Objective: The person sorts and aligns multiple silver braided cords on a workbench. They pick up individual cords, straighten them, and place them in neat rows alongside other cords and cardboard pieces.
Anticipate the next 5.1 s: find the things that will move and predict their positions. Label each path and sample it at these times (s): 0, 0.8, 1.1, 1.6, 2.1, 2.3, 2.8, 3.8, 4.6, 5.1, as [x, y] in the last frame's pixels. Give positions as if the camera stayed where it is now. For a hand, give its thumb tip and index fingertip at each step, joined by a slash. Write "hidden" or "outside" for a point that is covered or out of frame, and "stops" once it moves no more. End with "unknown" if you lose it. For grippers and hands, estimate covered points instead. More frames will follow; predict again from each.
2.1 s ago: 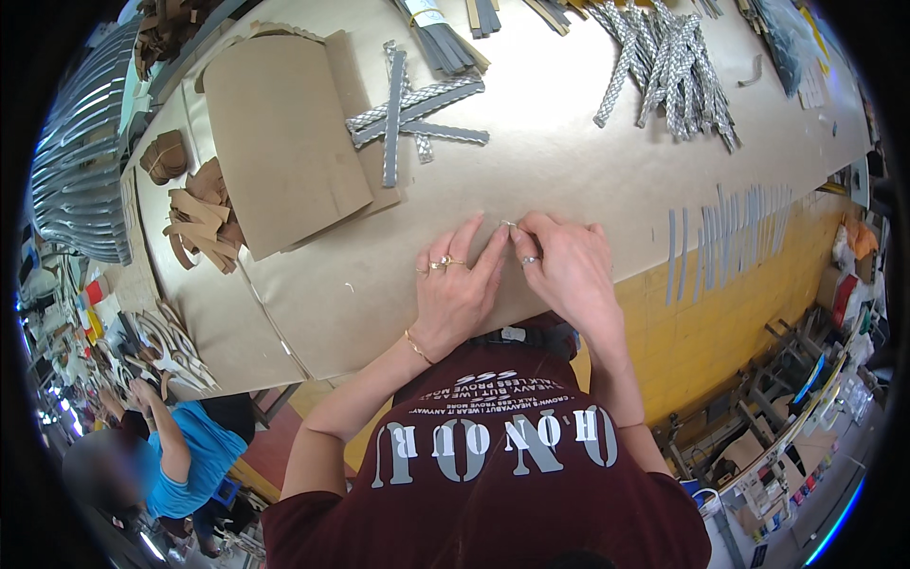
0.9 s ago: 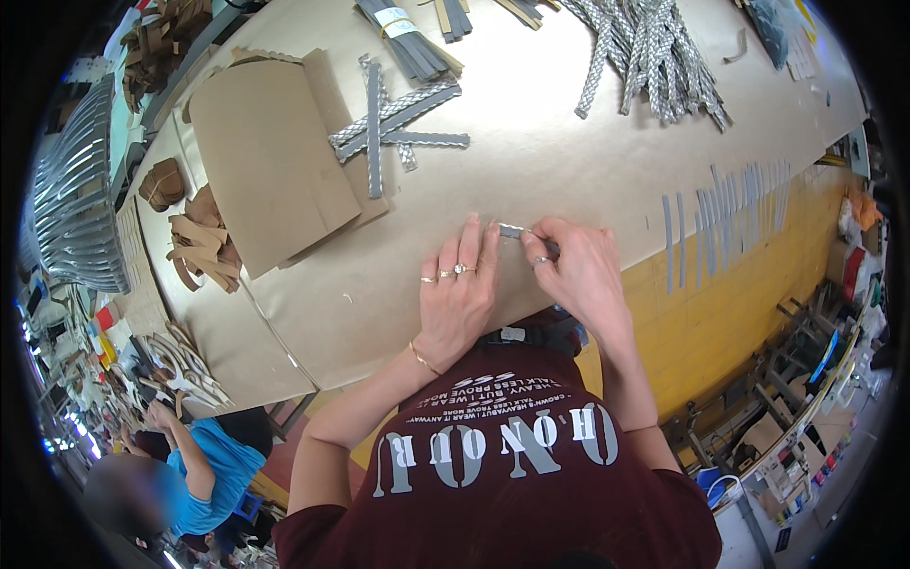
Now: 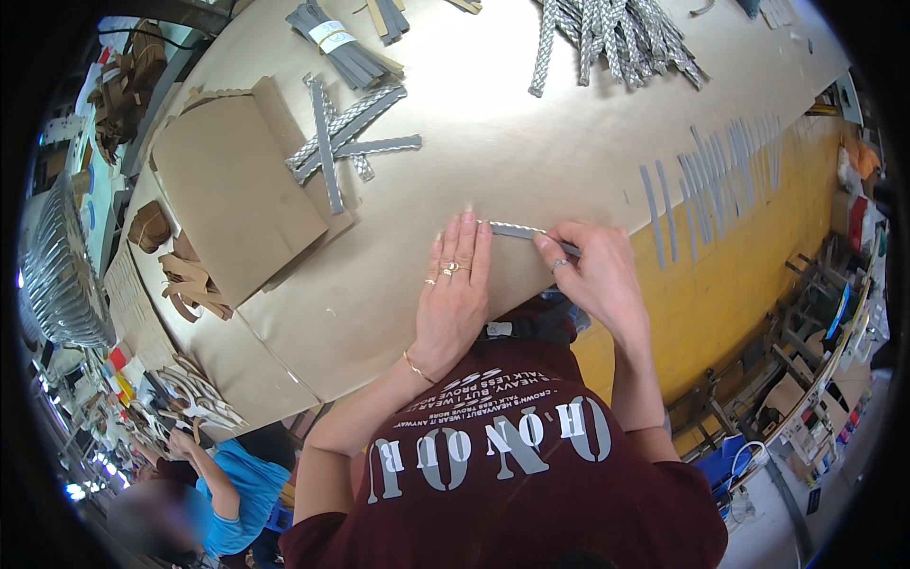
silver braided cord with gray backing: [523, 232] [507, 228] [447, 231] [450, 233] [452, 232] [453, 232] [451, 233] [451, 233] [447, 235] [443, 235]
left hand: [470, 273]/[481, 222] [478, 270]/[509, 226] [452, 275]/[452, 228] [442, 283]/[453, 230] [449, 283]/[475, 232] [455, 280]/[485, 231] [450, 282]/[485, 231] [451, 282]/[484, 233] [457, 283]/[485, 239] [461, 275]/[436, 229]
right hand: [545, 239]/[553, 252] [535, 236]/[543, 245] [469, 234]/[484, 240] [503, 236]/[513, 246] [503, 237]/[514, 246] [509, 237]/[523, 245] [519, 236]/[533, 240] [522, 235]/[531, 238] [516, 266]/[511, 236] [524, 281]/[515, 251]

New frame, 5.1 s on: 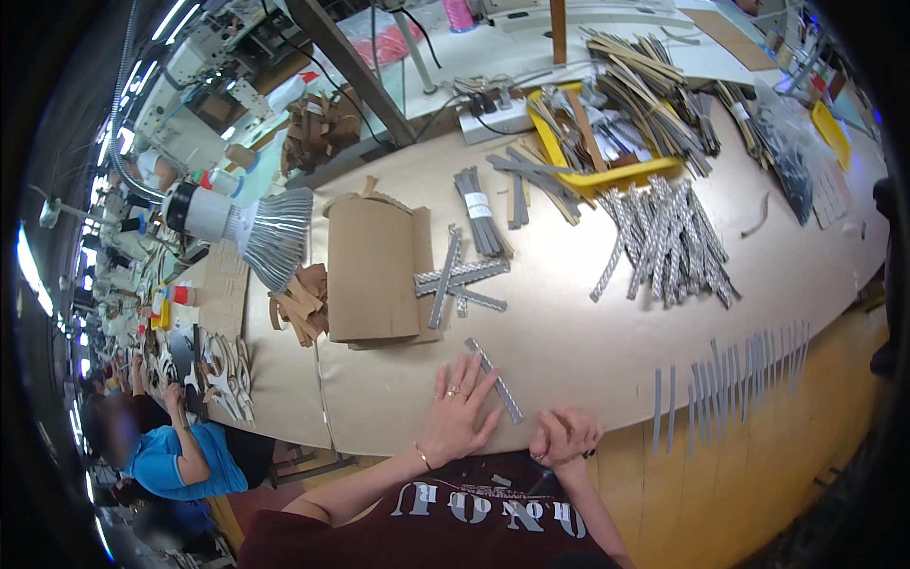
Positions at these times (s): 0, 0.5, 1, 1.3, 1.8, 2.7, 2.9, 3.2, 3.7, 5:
silver braided cord with gray backing: [495, 378] [507, 409] hidden hidden hidden hidden hidden hidden hidden hidden
bunch of gray-backed braided cords: [455, 280] [455, 280] [464, 283] [485, 262] [444, 313] [459, 250] [462, 262] stops
silver braided cord: [610, 266] [610, 266] [610, 266] [610, 266] [610, 266] [610, 266] [610, 266] [610, 266] [610, 266] [542, 357]
thin gray strip: [657, 410] [657, 410] [657, 410] [657, 410] [657, 410] [657, 410] [657, 410] [657, 410] [657, 410] [625, 397]
left hand: [495, 413]/[492, 371] [500, 415]/[493, 402] [466, 289]/[449, 248] [470, 287]/[469, 238] [477, 314]/[468, 289] [476, 234]/[418, 200] [539, 325]/[521, 278] [546, 340]/[536, 297] [544, 362]/[551, 329] [538, 389]/[533, 343]
right hand: [538, 433]/[542, 410] [534, 426]/[535, 412] [536, 419]/[549, 402] [538, 415]/[550, 397] [543, 411]/[553, 394] [535, 411]/[538, 401] [531, 410]/[535, 399] [571, 340]/[582, 322] [550, 380]/[569, 355] [634, 407]/[641, 411]

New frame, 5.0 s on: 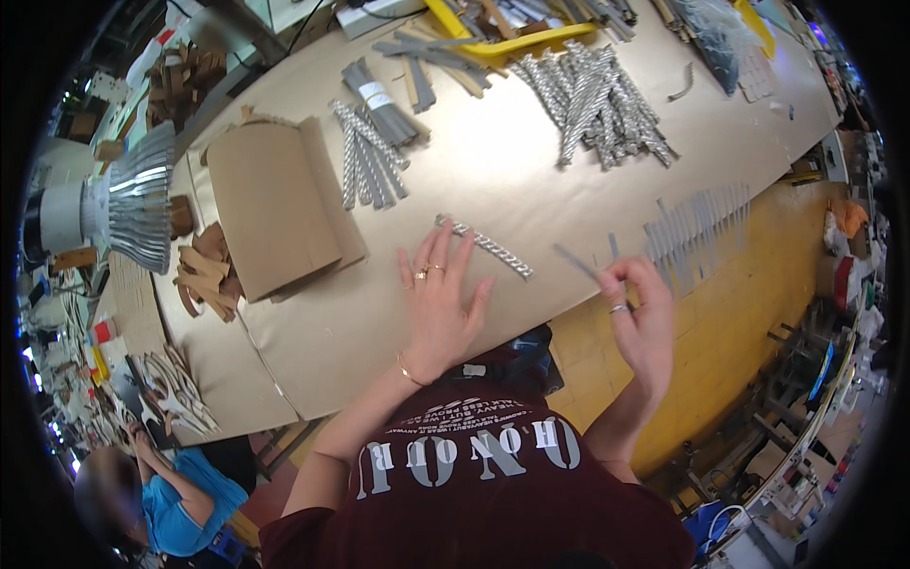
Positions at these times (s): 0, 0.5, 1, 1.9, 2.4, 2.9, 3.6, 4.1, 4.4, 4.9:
silver braided cord: [486, 245] [485, 242] [498, 267] [461, 274] [462, 274] [466, 274] [479, 278] [476, 275] [495, 280] [494, 280]
thin gray strip: [587, 269] [510, 295] [525, 275] [466, 279] [468, 279] [476, 282] [477, 281] [479, 281] [496, 286] [494, 285]
left hand: [488, 281]/[470, 232] [484, 296]/[487, 296] [489, 299]/[472, 245] unknown
right hand: [601, 277]/[608, 281] [509, 312]/[520, 284] [527, 274]/[529, 270] [468, 273]/[477, 273] [468, 273]/[477, 273] [472, 278]/[484, 281] [481, 274]/[492, 279] [482, 278]/[495, 281] [510, 288]/[521, 295] [507, 282]/[518, 291]

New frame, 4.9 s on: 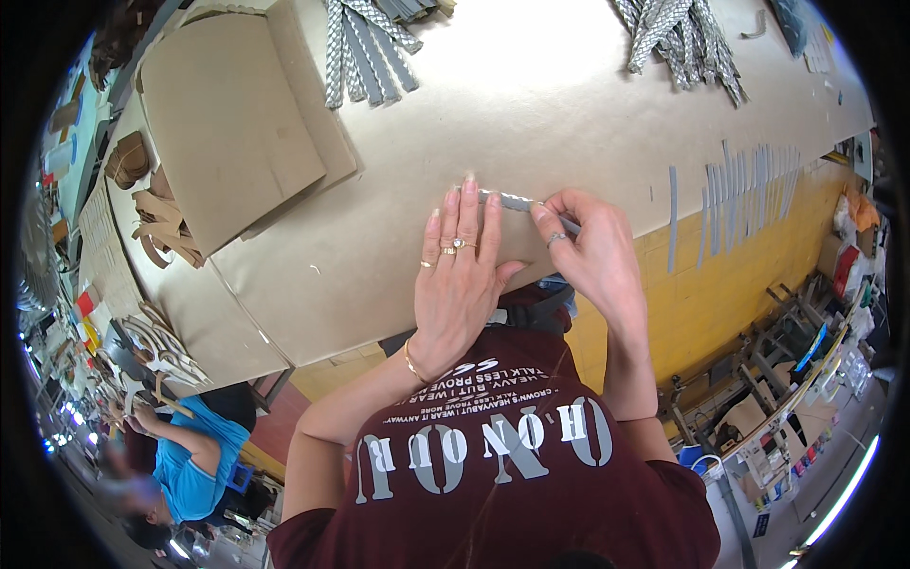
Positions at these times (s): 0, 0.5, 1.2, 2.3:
left hand: [513, 267]/[491, 195] [521, 264]/[518, 200] [515, 260]/[533, 202] [512, 260]/[549, 213]
right hand: [542, 207]/[553, 217] [561, 217]/[569, 231] [560, 221]/[572, 232] [577, 228]/[581, 237]

